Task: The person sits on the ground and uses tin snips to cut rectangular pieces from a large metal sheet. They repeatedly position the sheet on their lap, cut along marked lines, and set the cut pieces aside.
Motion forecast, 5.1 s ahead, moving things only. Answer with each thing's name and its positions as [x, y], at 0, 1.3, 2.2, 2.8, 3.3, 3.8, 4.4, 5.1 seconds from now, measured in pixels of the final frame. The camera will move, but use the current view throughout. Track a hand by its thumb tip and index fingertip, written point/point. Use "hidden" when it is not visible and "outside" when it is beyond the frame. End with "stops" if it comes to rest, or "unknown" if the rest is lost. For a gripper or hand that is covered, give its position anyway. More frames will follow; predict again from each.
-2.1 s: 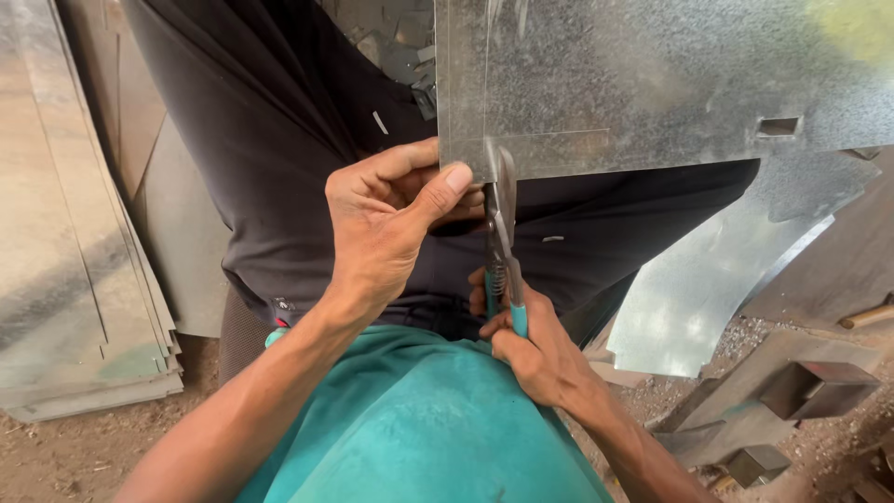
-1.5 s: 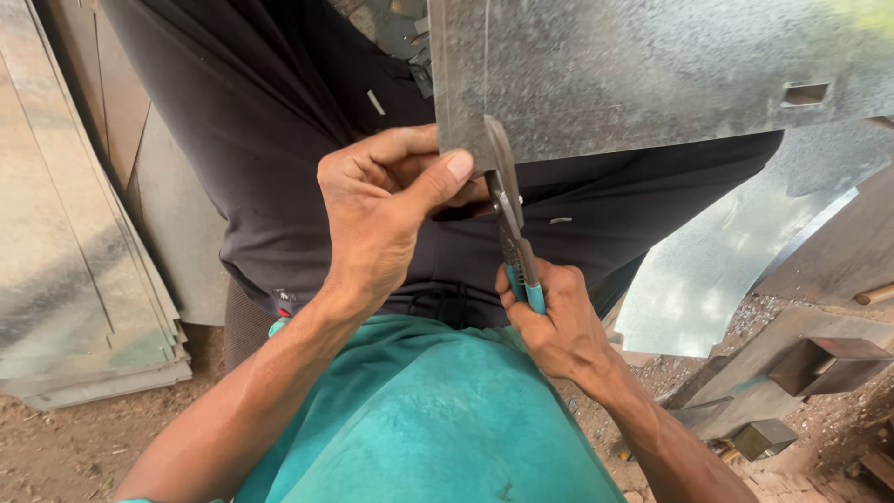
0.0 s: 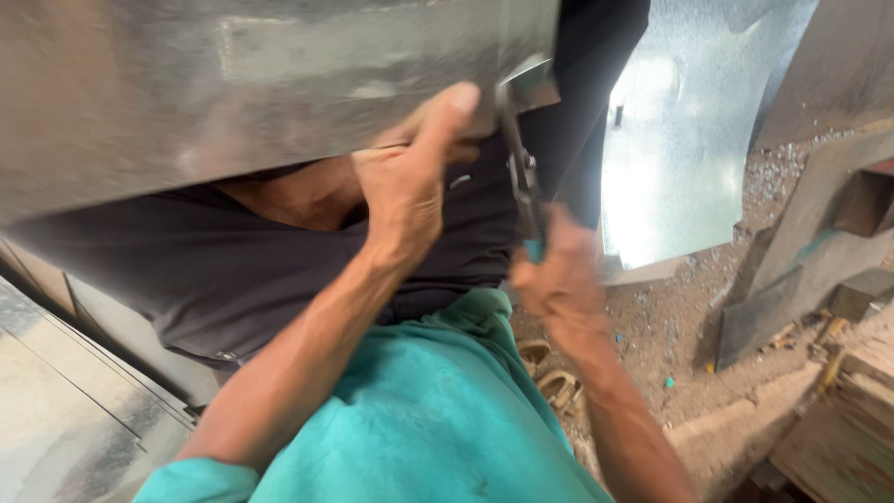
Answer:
tin snips with teal handles: [524, 182] [357, 181] [529, 216] [505, 174] [571, 196] [539, 190] [346, 176] [357, 158]
plain galvanized metal sheet: [265, 81] outside [315, 40] [332, 21] [274, 18] outside outside outside
left hand: [466, 90]/[474, 90] [238, 124]/[241, 111] [458, 93]/[445, 116] [521, 83]/[513, 66] [577, 94]/[567, 73] unknown
right hand: [526, 239]/[530, 234] [383, 284]/[352, 237] [507, 292]/[485, 245] [483, 255]/[472, 243] [545, 253]/[536, 241] [517, 256]/[507, 258] [382, 289]/[349, 239] [401, 251]/[401, 250]

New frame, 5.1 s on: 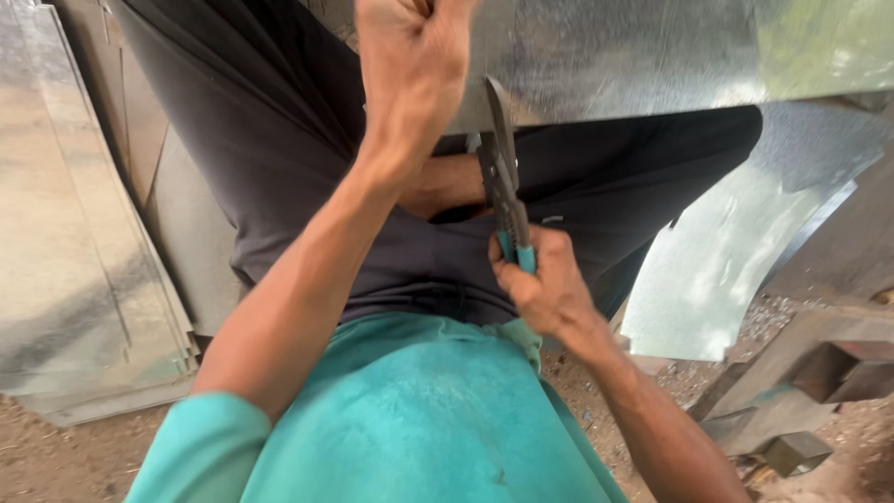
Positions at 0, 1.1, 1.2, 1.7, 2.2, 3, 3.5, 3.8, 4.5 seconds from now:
tin snips with teal handles: [504, 184] [604, 258] [602, 254] [592, 248] [532, 245] [500, 215] [545, 257] [605, 267] [579, 243]
plain galvanized metal sheet: [670, 53] [531, 120] [530, 120] [513, 106] [707, 151] [680, 146] [628, 126] [569, 118] [540, 116]
left hand: outside/[445, 40] [627, 204]/[623, 198] [630, 203]/[624, 193] [591, 188]/[586, 183] [482, 156]/[481, 148] [505, 159]/[501, 151] [552, 113]/[515, 174] [638, 185]/[625, 179] [611, 197]/[599, 185]
right hand: [510, 275]/[505, 273] [569, 320]/[561, 298] [570, 312]/[560, 305] [578, 316]/[576, 304] [532, 327]/[515, 306] [510, 301]/[499, 294] [550, 326]/[526, 301] [570, 333]/[551, 288] [549, 308]/[541, 305]

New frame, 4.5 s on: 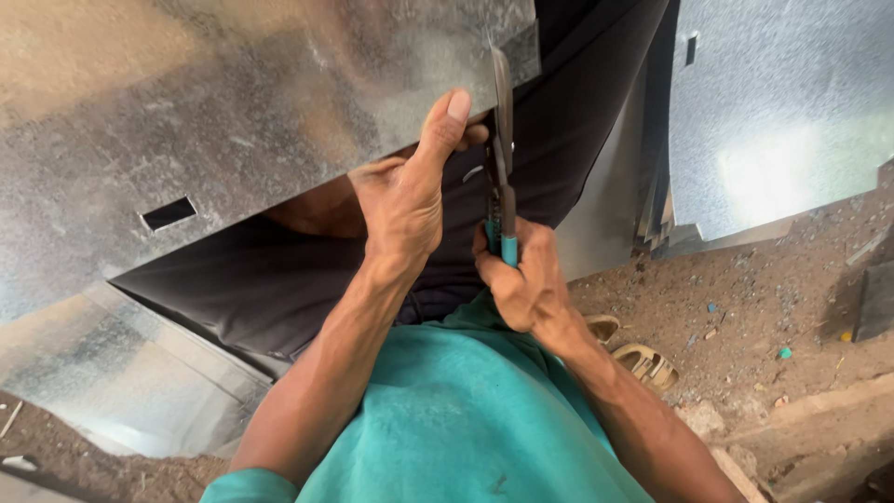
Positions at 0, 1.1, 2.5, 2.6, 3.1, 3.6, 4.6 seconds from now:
tin snips with teal handles: [501, 165] hidden [548, 166] [544, 166] [531, 162] [476, 200] [476, 200]
plain galvanized metal sheet: [230, 112] [635, 78] [813, 126] stops
stack of notched metal sheets: [775, 119] [775, 119] [775, 119] [775, 119] [775, 119] [775, 119] [817, 206]
left hand: [455, 115]/[451, 100] [585, 238]/[580, 216] [482, 191]/[488, 178] [448, 168]/[447, 153] [228, 145]/[211, 102] [486, 162]/[463, 90] [489, 12]/outside
right hand: [489, 261]/[489, 257] [489, 242]/[488, 234] [494, 232]/[476, 210] [493, 232]/[474, 209] [491, 229]/[471, 209] [781, 238]/[756, 241] [812, 320]/[836, 371]

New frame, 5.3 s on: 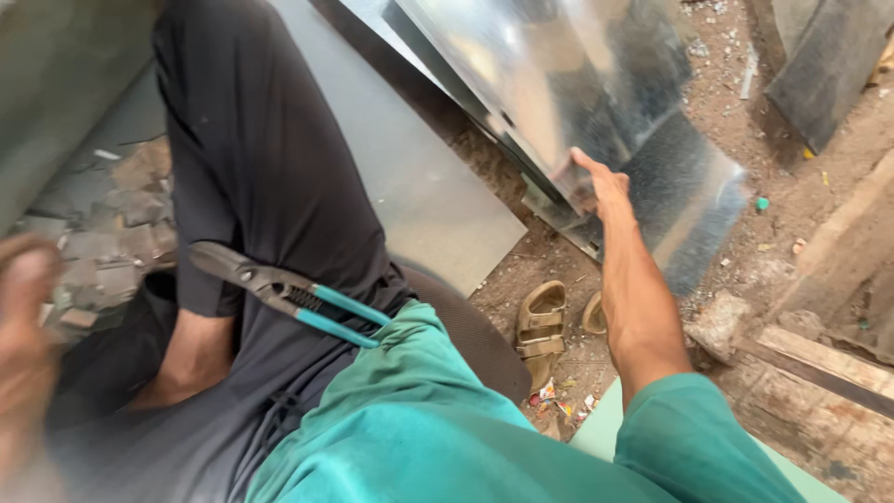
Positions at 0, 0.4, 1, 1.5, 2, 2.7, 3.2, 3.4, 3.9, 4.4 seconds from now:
tin snips with teal handles: [279, 289] [279, 289] [279, 289] [279, 289] [257, 260] [122, 385] [59, 407] [68, 396] [150, 364] [221, 275]
plain galvanized metal sheet: [559, 63] [556, 71] [668, 150] [522, 213] stops
stack of notched metal sheets: [573, 105] [579, 109] [649, 160] [512, 201] stops
left hand: [48, 241]/[65, 237] [11, 240]/[35, 222] [36, 243]/[44, 233] outside unknown
right hand: [561, 129]/[568, 172] [565, 121]/[552, 135] [712, 206]/[735, 223] [446, 152]/[459, 149] [295, 287]/[327, 274] [237, 416]/[209, 382] [163, 455]/[159, 397] [170, 434]/[173, 402] [244, 383]/[232, 362] [283, 359]/[264, 303]

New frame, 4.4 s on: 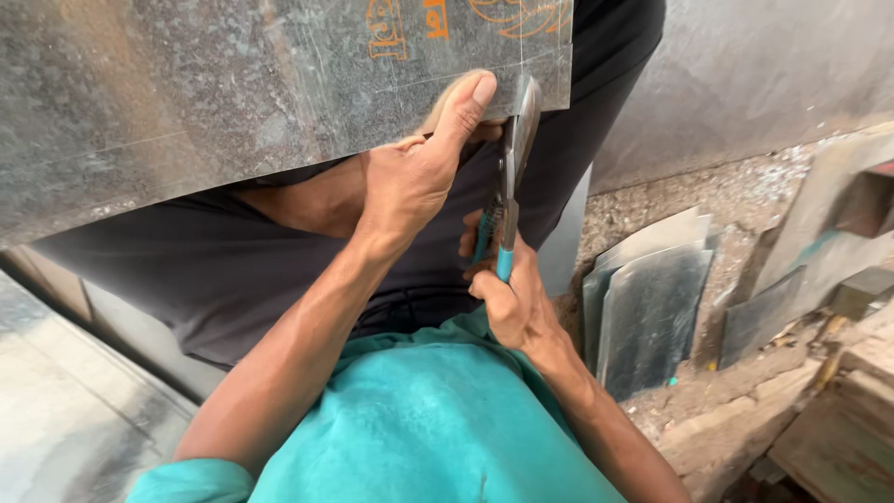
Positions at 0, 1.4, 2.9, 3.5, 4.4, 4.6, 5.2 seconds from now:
tin snips with teal handles: [508, 189] [439, 202] [514, 204] [493, 186] [516, 190] [527, 185] [374, 213]
metal sheet with orange logo: [265, 91] outside [270, 11] [272, 24] outside outside outside
left hand: [483, 95]/[484, 75] [208, 141]/[211, 133] [399, 85]/[408, 120] [484, 110]/[476, 100] outside outside [174, 140]/[195, 114]
right hand: [481, 283]/[471, 226] [458, 287]/[435, 265] [505, 303]/[472, 255] [466, 286]/[456, 274] [528, 258]/[527, 246] [514, 258]/[509, 250] [426, 328]/[388, 270]

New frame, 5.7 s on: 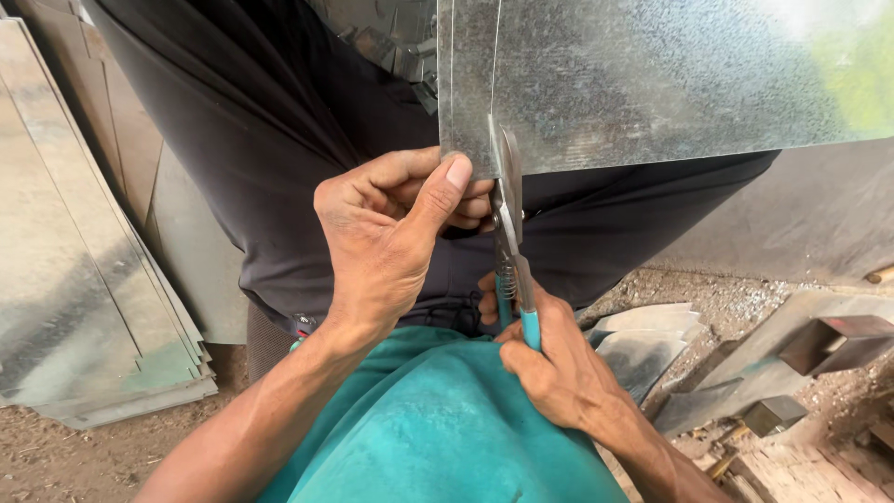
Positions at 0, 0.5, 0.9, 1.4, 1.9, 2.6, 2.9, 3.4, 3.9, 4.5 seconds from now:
tin snips with teal handles: [508, 235] [515, 229] [627, 287] [629, 239] [643, 248] [527, 253] [492, 232] [489, 234] [603, 281] [605, 250]
metal sheet with orange logo: [664, 77] [657, 97] [456, 110] [431, 122] [428, 118] [667, 110] [641, 118] [624, 119] [529, 98] [514, 95]
left hand: [455, 167]/[465, 157] [488, 14]/[458, 95] [637, 189]/[636, 176] [649, 181]/[653, 151] [662, 163]/[668, 143] [439, 186]/[444, 173] [448, 188]/[446, 184] [458, 154]/[444, 172] [637, 201]/[626, 184] [645, 201]/[631, 183]
right hand: [509, 349]/[488, 294] [522, 324]/[511, 308] [572, 349]/[573, 291] [585, 318]/[580, 277] [625, 315]/[622, 306] [533, 341]/[501, 291] [503, 339]/[468, 281] [504, 312]/[498, 308] [566, 350]/[548, 300] [562, 315]/[549, 305]

